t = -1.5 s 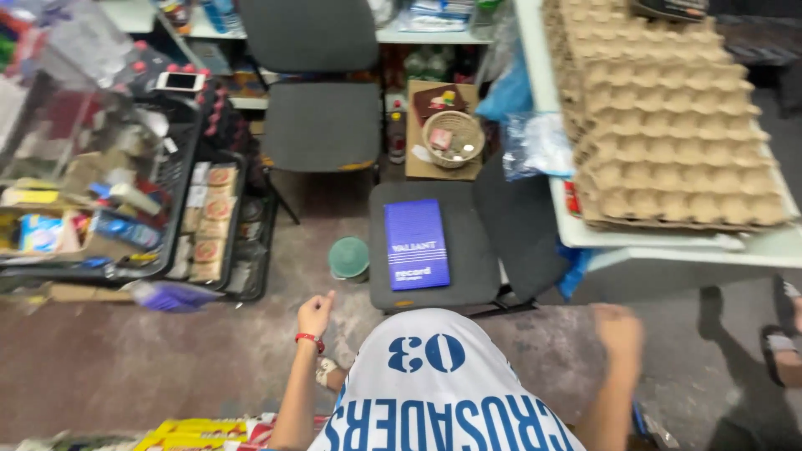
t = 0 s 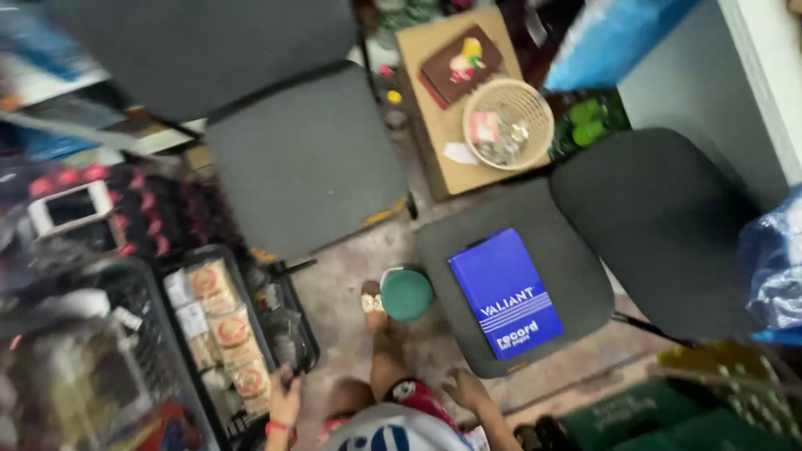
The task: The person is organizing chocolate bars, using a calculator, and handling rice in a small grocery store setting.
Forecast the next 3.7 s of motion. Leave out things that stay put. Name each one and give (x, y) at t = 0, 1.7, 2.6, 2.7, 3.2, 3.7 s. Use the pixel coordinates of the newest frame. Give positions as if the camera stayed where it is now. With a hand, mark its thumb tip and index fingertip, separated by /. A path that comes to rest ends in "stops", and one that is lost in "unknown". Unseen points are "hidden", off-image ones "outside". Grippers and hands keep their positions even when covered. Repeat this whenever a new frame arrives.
white tissue: (460, 153) (475, 177) (442, 363) (436, 360) (425, 381) (420, 383)
left hand: (300, 366)/(288, 350) (484, 180)/(468, 179) (432, 351)/(444, 362) (432, 353)/(444, 361) (403, 349)/(421, 364) (431, 356)/(439, 366)

